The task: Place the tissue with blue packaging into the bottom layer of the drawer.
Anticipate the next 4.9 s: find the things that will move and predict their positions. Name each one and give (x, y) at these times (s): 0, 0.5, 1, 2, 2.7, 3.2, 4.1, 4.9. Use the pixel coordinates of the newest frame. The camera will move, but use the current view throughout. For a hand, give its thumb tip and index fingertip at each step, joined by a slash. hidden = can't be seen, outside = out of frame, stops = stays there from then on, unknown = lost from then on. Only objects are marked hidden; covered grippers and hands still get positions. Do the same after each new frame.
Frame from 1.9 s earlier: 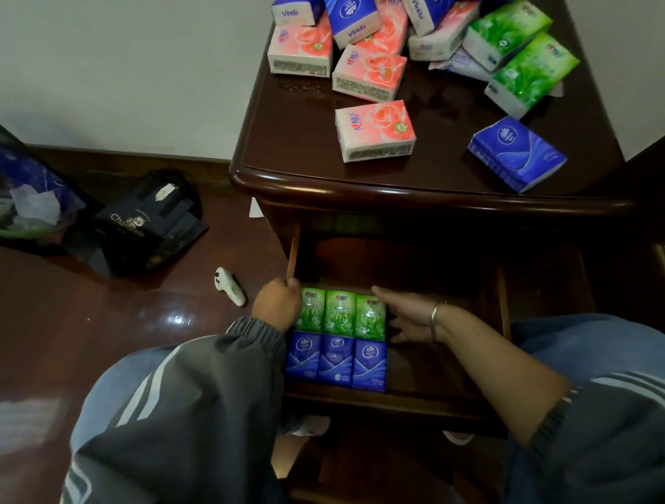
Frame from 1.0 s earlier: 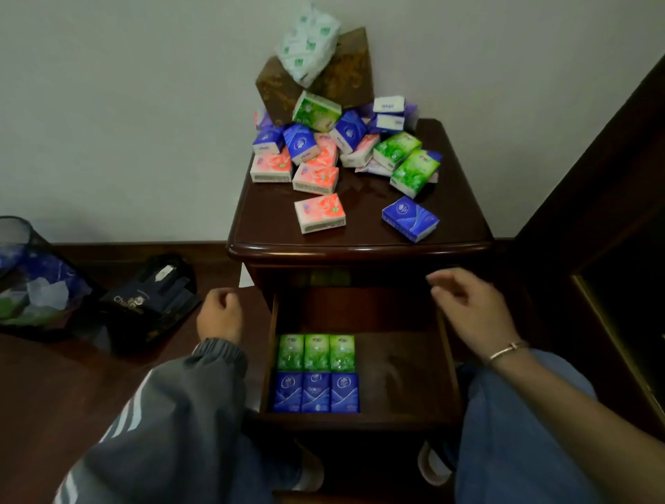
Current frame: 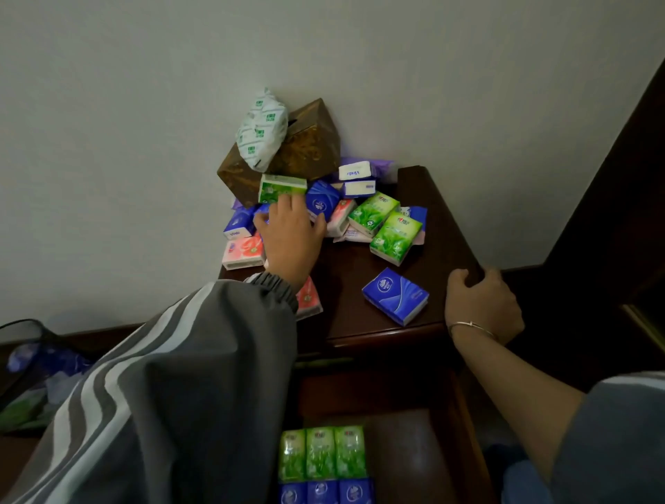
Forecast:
blue tissue pack: (395, 295) (395, 295) (395, 295) (395, 295) (395, 295) (395, 295) (395, 295) (401, 316)
blue tissue pack: (355, 170) (355, 170) (370, 149) (375, 194) (373, 196) (379, 199) (342, 239) (295, 470)
pair of blue tissue packs: (323, 198) (318, 198) (328, 192) (347, 179) (342, 180) (346, 179) (303, 223) (261, 448)
left hand: (318, 211)/(301, 201) (315, 204)/(293, 203) (363, 141)/(355, 147) (374, 174)/(332, 187) (376, 179)/(331, 189) (379, 180)/(333, 189) (331, 228)/(308, 230) (276, 469)/(253, 455)
right hand: (470, 269)/(489, 270) (472, 272)/(489, 270) (473, 274)/(490, 271) (472, 273)/(486, 271) (473, 274)/(489, 270) (473, 273)/(489, 270) (481, 270)/(495, 264) (403, 325)/(408, 310)

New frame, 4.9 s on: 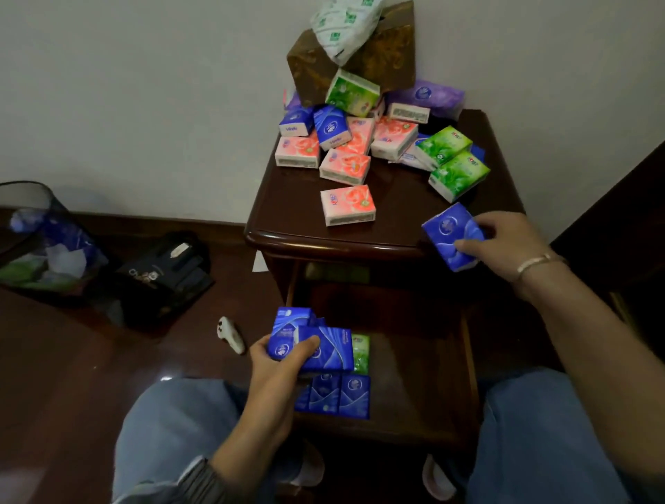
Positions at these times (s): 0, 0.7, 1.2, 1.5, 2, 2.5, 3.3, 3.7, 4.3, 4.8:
blue tissue pack: (454, 236) (385, 401) (387, 405) (387, 405) hidden hidden hidden hidden hidden hidden
blue tissue pack: (325, 348) (312, 335) (336, 345) (355, 350) (388, 401) stops
pair of blue tissue packs: (292, 328) (281, 320) (308, 321) (330, 312) (304, 324) (331, 335) (385, 350) (382, 357) (383, 359) (419, 369)
left hand: (318, 339)/(287, 332) (304, 326)/(279, 323) (330, 337)/(305, 323) (332, 313)/(333, 318) (305, 315)/(299, 318) (333, 326)/(331, 328) (309, 343)/(289, 325) stops
right hand: (452, 245)/(458, 235) (384, 411)/(392, 383) (361, 337)/(357, 328) (361, 356)/(367, 330) (385, 390)/(384, 375) (371, 335)/(367, 339) (382, 350)/(389, 339) (381, 367)/(382, 346) (383, 359)/(389, 343) (416, 372)/(428, 350)

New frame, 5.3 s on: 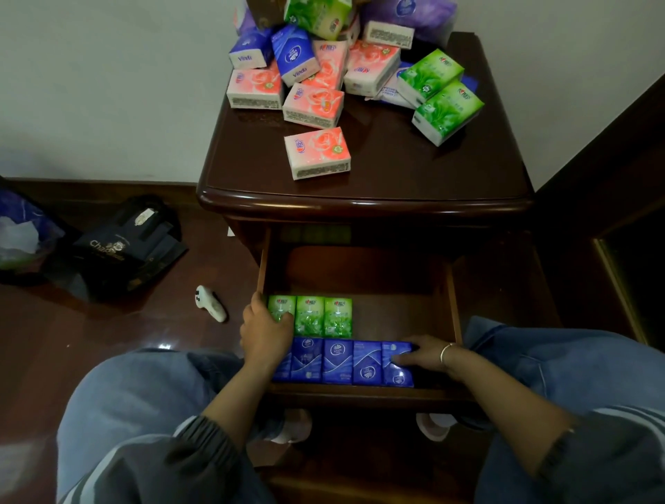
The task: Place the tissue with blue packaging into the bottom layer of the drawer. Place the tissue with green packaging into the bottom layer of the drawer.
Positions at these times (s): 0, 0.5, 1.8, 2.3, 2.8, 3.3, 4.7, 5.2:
pair of green tissue packs: (439, 96) (439, 96) (439, 96) (440, 92) (463, 119) (366, 33) (195, 135) (193, 135)
pair of blue tissue packs: (275, 52) (275, 52) (275, 52) (275, 52) (275, 52) (275, 52) (290, 40) (254, 36)
left hand: (286, 312)/(263, 292) (286, 313)/(263, 293) (397, 88)/(396, 80) (440, 75)/(421, 66) (472, 134)/(438, 95) (395, 33)/(375, 31) (186, 118)/(194, 122) (187, 116)/(194, 120)
right hand: (390, 356)/(395, 350) (410, 355)/(407, 355) (503, 148)/(520, 154) (505, 153)/(525, 149) (509, 154)/(525, 150) (510, 154)/(521, 156) (231, 55)/(247, 24) (265, 67)/(280, 35)

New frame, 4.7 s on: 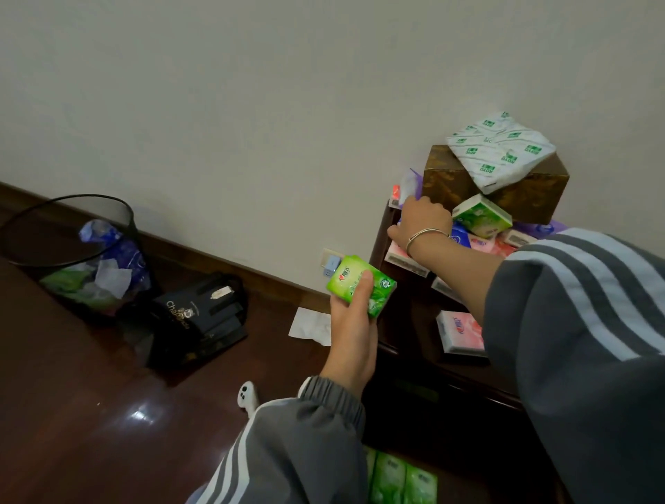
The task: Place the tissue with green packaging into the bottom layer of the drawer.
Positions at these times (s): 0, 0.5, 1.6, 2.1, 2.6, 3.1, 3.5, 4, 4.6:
pair of green tissue packs: (362, 285) (361, 285) (364, 284) (365, 284) (367, 284) (366, 284) (366, 284) (372, 284) (426, 503)
pair of blue tissue packs: (454, 234) (436, 230) (444, 238) (444, 238) (444, 238) (433, 232) (441, 235) (519, 261) outside
white packet with green print: (501, 151) (501, 151) (489, 146) (568, 254) (565, 296) stops
left hand: (369, 276)/(358, 270) (370, 275)/(359, 270) (373, 275)/(361, 270) (372, 273)/(366, 271) (374, 273)/(367, 271) (375, 275)/(366, 270) (375, 276)/(367, 273) (383, 276)/(369, 274) outside/(429, 478)
right hand: (394, 225)/(413, 207) (430, 247)/(445, 227) (490, 172)/(486, 163) (611, 291)/(607, 278) (436, 245)/(461, 229) (427, 241)/(469, 237) (429, 243)/(432, 245) (515, 246)/(501, 259) outside

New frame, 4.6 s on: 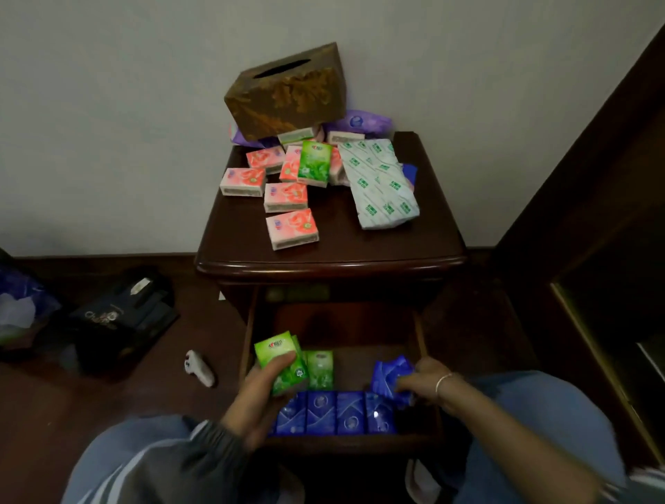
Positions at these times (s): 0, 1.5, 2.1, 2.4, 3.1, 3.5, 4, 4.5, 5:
pair of green tissue packs: (282, 362) (301, 371) (301, 373) (318, 380) (358, 362) (349, 372) (348, 366) stops
pair of blue tissue packs: (393, 380) (406, 408) (405, 414) (408, 412) (408, 412) (408, 412) (408, 412) (408, 412) hidden
left hand: (296, 358)/(297, 347) (317, 365)/(300, 353) (319, 367)/(300, 356) (333, 381)/(321, 362) (256, 363)/(251, 366) (260, 364)/(257, 364) (210, 301)/(210, 292) (302, 175)/(286, 167) (327, 159)/(309, 156)
right hand: (396, 390)/(404, 386) (412, 397)/(412, 382) (409, 409)/(401, 389) (346, 350)/(343, 347) (353, 351)/(358, 344) (341, 358)/(346, 347) (385, 309)/(374, 296) (420, 220)/(443, 206) (422, 227)/(442, 209)

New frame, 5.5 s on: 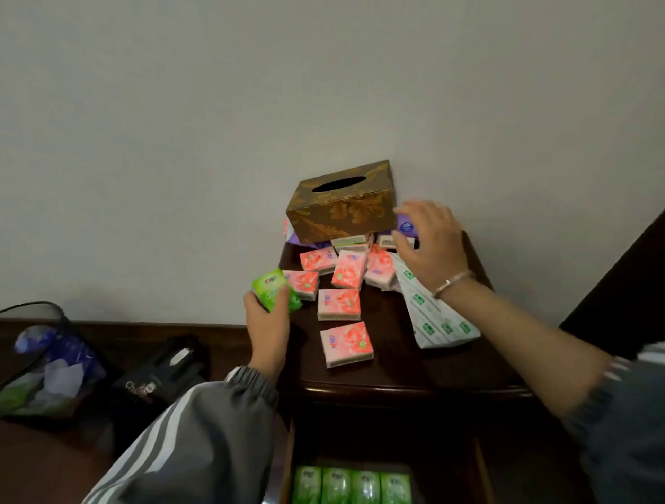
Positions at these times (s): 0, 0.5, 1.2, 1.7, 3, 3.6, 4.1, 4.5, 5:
brown patterned tissue box: (342, 204) (344, 203) (502, 260) (480, 259) (428, 214) stops
green tissue pack: (275, 290) (280, 296) (282, 297) (284, 296) (285, 295) (287, 295) (287, 296) (307, 232) (338, 231)
pair of green tissue packs: hidden hidden (353, 225) (353, 225) (345, 225) (342, 212) (355, 188) (383, 180) (452, 181)
left hand: (283, 288)/(271, 291) (290, 293)/(275, 299) (293, 297)/(275, 303) (294, 295)/(277, 300) (295, 293)/(280, 297) (299, 294)/(282, 297) (299, 294)/(282, 297) (321, 234)/(308, 235) (344, 226)/(327, 220)
right hand: (399, 232)/(399, 210) (357, 210)/(352, 180) (479, 261)/(512, 258) (453, 259)/(480, 254) (340, 239)/(353, 221) (329, 215)/(349, 212) (342, 198)/(363, 181) (368, 190)/(388, 170) (436, 193)/(447, 178)

